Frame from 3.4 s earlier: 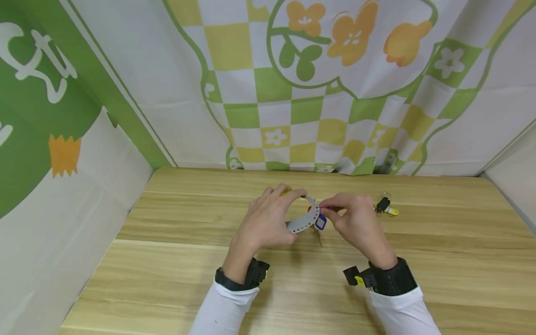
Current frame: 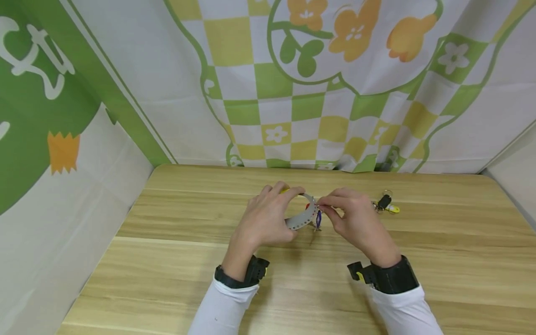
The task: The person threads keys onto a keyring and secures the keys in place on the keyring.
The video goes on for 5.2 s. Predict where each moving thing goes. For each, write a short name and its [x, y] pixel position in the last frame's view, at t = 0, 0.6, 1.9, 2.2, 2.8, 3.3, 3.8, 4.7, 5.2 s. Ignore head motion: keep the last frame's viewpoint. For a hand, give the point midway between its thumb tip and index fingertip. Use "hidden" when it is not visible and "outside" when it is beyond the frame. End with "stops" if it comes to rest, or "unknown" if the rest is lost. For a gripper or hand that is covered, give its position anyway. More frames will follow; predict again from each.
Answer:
key with blue tag: [318, 221] [317, 217] [319, 204] [319, 206] stops
key with black tag: [384, 202] [384, 202] [383, 205] [381, 204] [372, 213] [361, 224] [365, 222] [344, 212] [340, 211]
right hand: [310, 206] [314, 200] [366, 205] [364, 208] [358, 219] [353, 220] [365, 219] [345, 202] [333, 197]

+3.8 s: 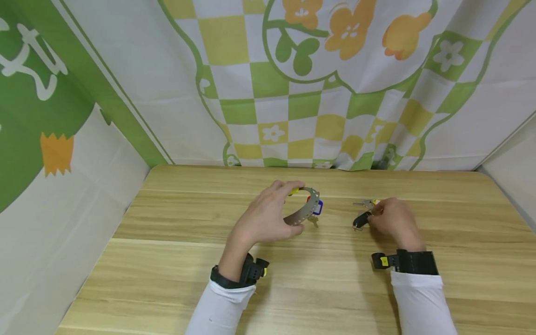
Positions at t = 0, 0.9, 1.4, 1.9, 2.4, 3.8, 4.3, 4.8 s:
key with black tag: [362, 221] [342, 210] [337, 209] [324, 210] [324, 214] [316, 223] [315, 223] [312, 225]
right hand: [362, 217] [342, 201] [330, 196] [321, 198] [319, 202] [312, 209] stops

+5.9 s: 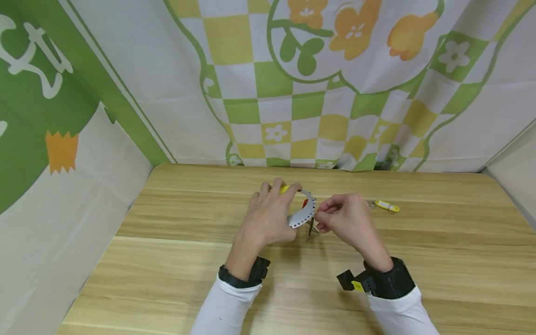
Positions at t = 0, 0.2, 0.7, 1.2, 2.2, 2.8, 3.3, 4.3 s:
key with black tag: [311, 227] [312, 226] [312, 221] [313, 218] [313, 215] [316, 216] [318, 219] [320, 217]
right hand: [308, 212] [309, 212] [308, 209] [307, 206] [308, 202] [310, 202] stops

